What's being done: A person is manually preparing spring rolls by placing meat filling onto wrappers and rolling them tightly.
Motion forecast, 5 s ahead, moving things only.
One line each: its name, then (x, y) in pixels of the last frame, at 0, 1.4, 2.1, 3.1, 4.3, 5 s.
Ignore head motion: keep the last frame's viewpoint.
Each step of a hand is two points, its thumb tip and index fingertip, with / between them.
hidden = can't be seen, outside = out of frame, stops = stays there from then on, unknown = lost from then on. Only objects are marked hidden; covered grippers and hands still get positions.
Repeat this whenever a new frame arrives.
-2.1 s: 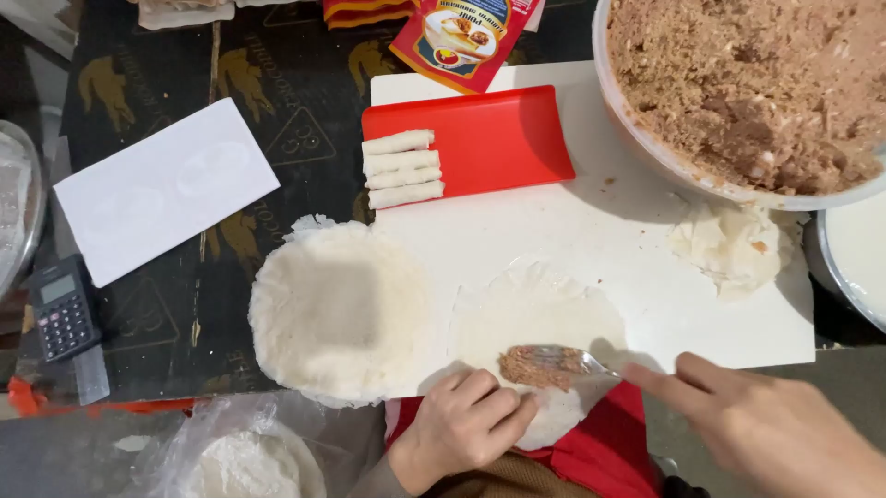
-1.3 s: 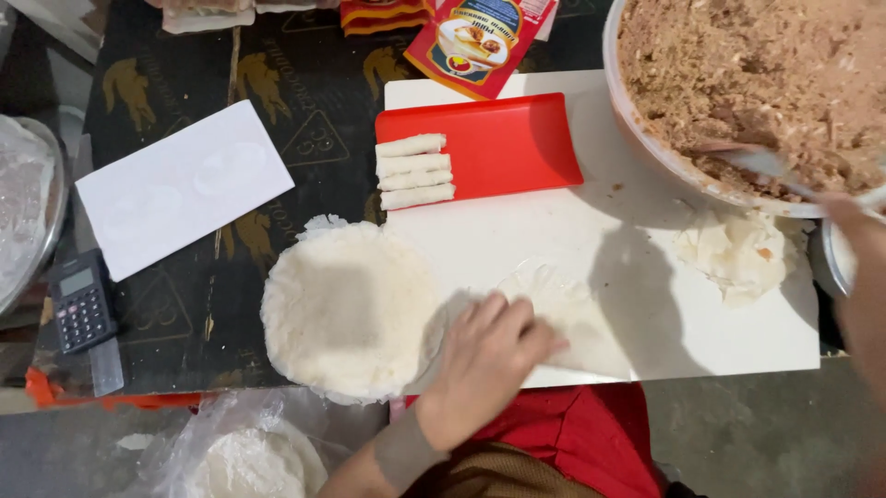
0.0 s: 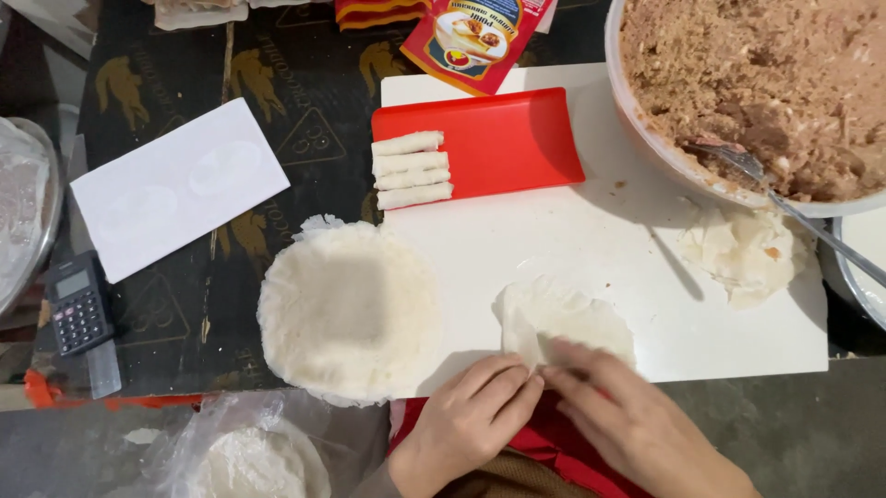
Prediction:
stack of round wrappers: (350, 313) (350, 313) (350, 313) (350, 313) (506, 293) (495, 295)
spring roll wrapper: (561, 335) (552, 314) (548, 284) (398, 125) stops
left hand: (532, 378)/(534, 380) (508, 319)/(521, 309) (505, 297)/(523, 274) (339, 98)/(343, 91) (448, 369)/(457, 335) (462, 345)/(453, 337)
right hand: (562, 406)/(553, 373) (591, 343)/(577, 310) (588, 310)/(562, 271) (448, 135)/(414, 115) (490, 373)/(480, 353) (496, 354)/(504, 363)

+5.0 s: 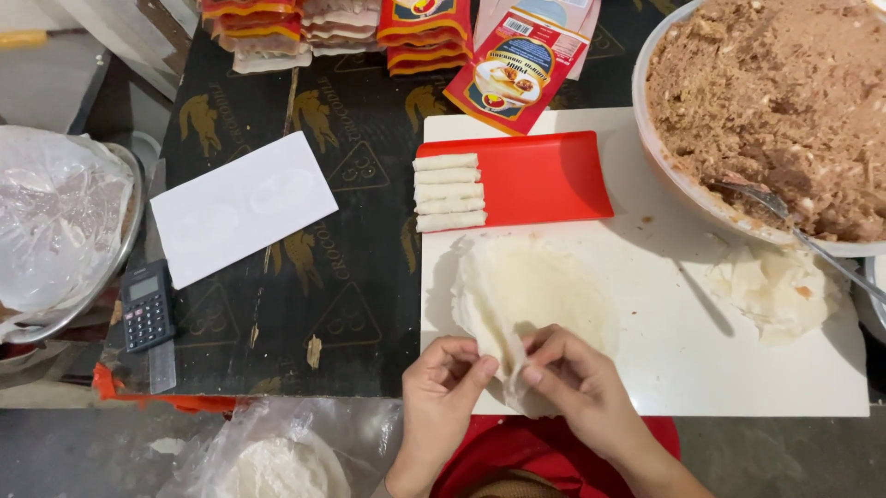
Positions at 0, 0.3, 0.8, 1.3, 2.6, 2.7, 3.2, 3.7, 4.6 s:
metal fork: (810, 245) (810, 245) (810, 245) (810, 245) (810, 245) (810, 245) (810, 245) (810, 245) (840, 214)
stack of round wrappers: (526, 315) (500, 325) (503, 330) (335, 311) stops
spring roll wrapper: hidden (519, 339) (545, 337) (577, 336) (547, 356) (552, 360) (549, 357) (550, 358) (560, 365)
left hand: (494, 361)/(486, 352) (512, 371)/(496, 337) (494, 340)/(487, 322) (333, 305)/(256, 281) (562, 410)/(582, 408) (566, 416)/(601, 413) (558, 410)/(562, 419) (561, 403)/(567, 412) (564, 392)/(572, 394)
right hand: (528, 370)/(535, 379) (527, 356)/(530, 345) (525, 339)/(527, 300) (614, 314)/(612, 295) (840, 404)/(841, 373) (761, 392)/(778, 332) (578, 373)/(541, 308) (552, 338)/(529, 269) outside/(862, 222)

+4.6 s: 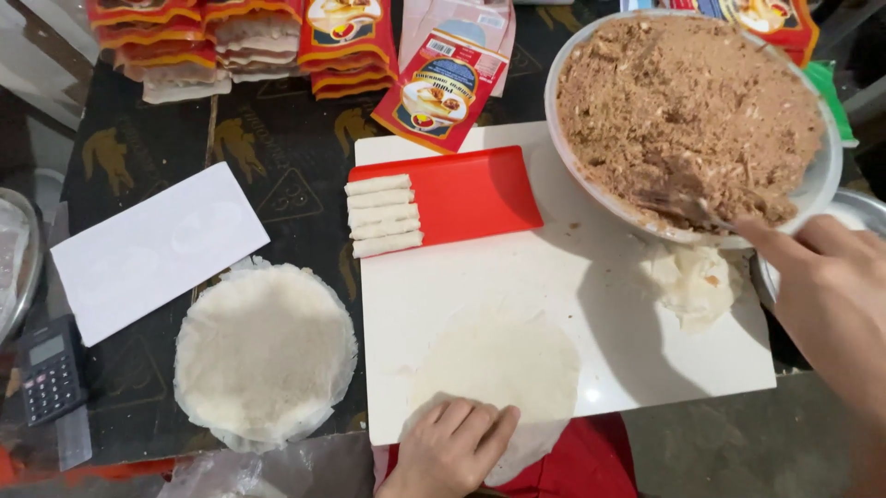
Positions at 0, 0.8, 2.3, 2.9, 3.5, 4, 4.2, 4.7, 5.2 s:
metal fork: (723, 221) (653, 299) (541, 379) (603, 327) (702, 243) stops
spring roll wrapper: (498, 385) (494, 384) (497, 397) (505, 364) (501, 370) (500, 371) (507, 363) (497, 362) (495, 354)
portion of meat filling: hidden (603, 296) (506, 396) hidden hidden hidden hidden hidden hidden
left hand: (504, 411)/(512, 412) (502, 416)/(512, 421) (501, 446)/(499, 455) (499, 361)/(494, 347) (492, 430)/(498, 410) (458, 425)/(455, 414) (486, 414)/(487, 415) (504, 410)/(502, 390) (496, 367)/(474, 373)
right hand: (797, 275)/(747, 223) (718, 324)/(684, 303) (647, 426)/(576, 382) unknown

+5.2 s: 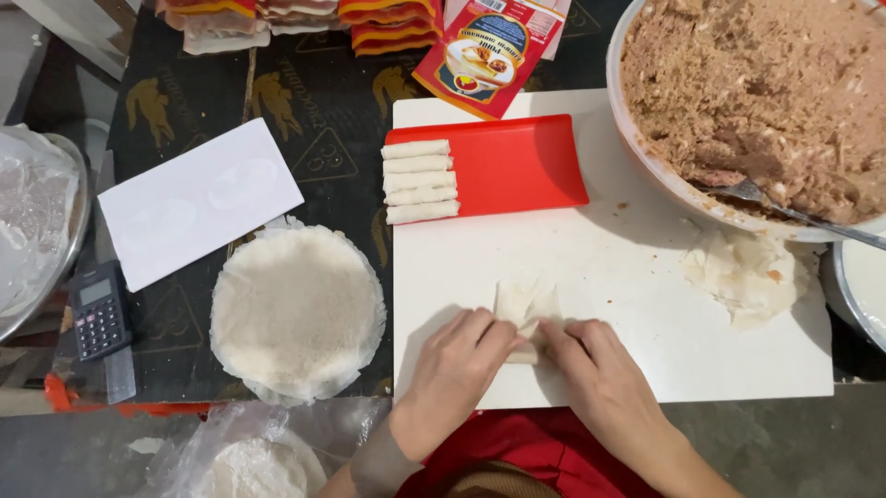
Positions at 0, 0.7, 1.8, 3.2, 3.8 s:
stack of round wrappers: (298, 314) (298, 314) (298, 314) (293, 317) (493, 352)
spring roll wrapper: (527, 329) (527, 315) (526, 267) (419, 145) (419, 145)
left hand: (527, 343)/(504, 347) (490, 324)/(501, 311) (520, 299)/(515, 236) outside/(493, 469) (414, 402)/(456, 340)
right hand: (555, 359)/(549, 325) (569, 343)/(553, 312) (573, 293)/(541, 247) (346, 347)/(353, 352) (503, 459)/(488, 419)

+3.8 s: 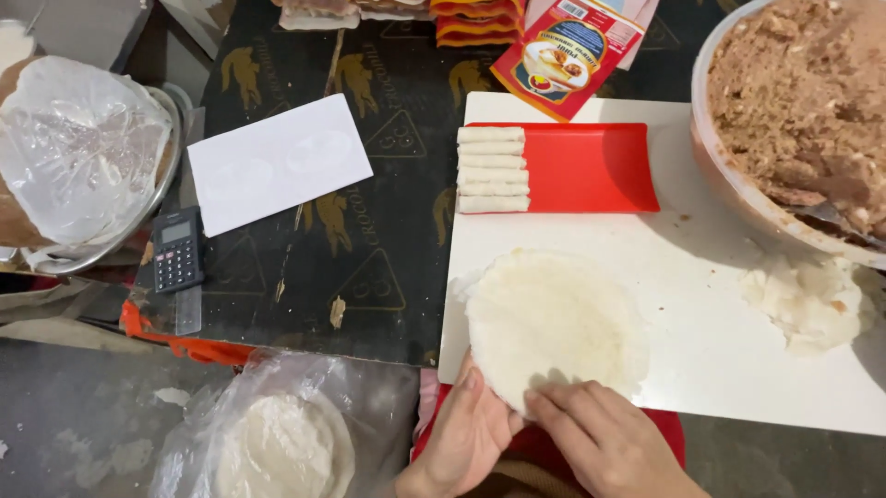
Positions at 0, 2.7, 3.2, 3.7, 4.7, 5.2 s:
stack of round wrappers: (554, 332) (352, 280) stops
spring roll wrapper: hidden (597, 329) (579, 331) (576, 346) (573, 345) (571, 339)
left hand: (475, 366)/(513, 319) (524, 360)/(522, 359) (510, 355)/(544, 350) (550, 372)/(572, 388) (565, 370)/(568, 391) (579, 376)/(578, 389)

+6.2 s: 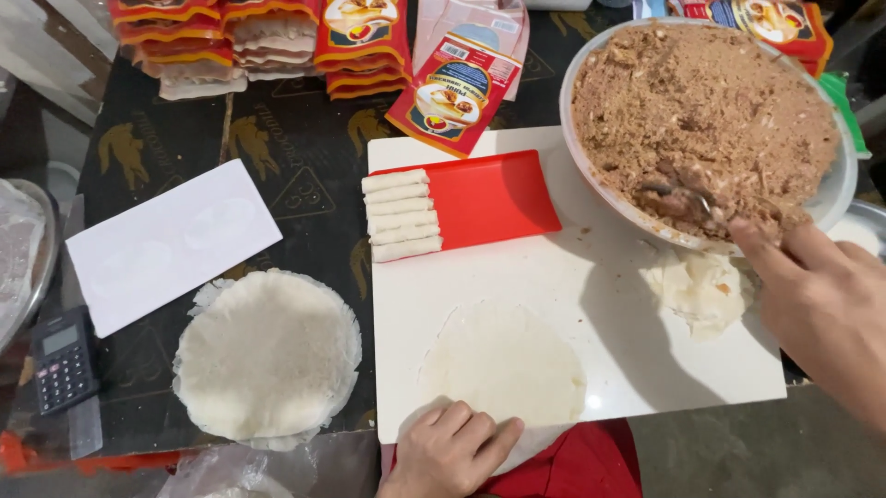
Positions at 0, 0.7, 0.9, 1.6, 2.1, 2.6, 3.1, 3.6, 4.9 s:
metal fork: (717, 214) (534, 406) (593, 405) (538, 399) (736, 239) (734, 248) stops
spring roll wrapper: (504, 378) (503, 375) (499, 381) (506, 374) (512, 380) (503, 356) (497, 365) (503, 360) (497, 352)
portion of meat filling: (673, 202) (532, 355) (483, 408) (502, 408) (515, 407) hidden hidden hidden hidden
left hand: (495, 408)/(511, 425) (507, 407)/(518, 407) (495, 406)/(505, 403) (486, 408)/(506, 397) (498, 419)/(508, 415) (506, 403)/(499, 358) (481, 435)/(463, 375) (485, 409)/(489, 417) (470, 370)/(477, 363)
right hand: (784, 271)/(743, 223) (594, 433)/(539, 405) (671, 431)/(626, 390) (602, 428)/(555, 393) (732, 296)/(703, 275) (511, 407)/(511, 352) (524, 405)/(502, 385) (536, 422)/(521, 386) (544, 378)/(520, 351)

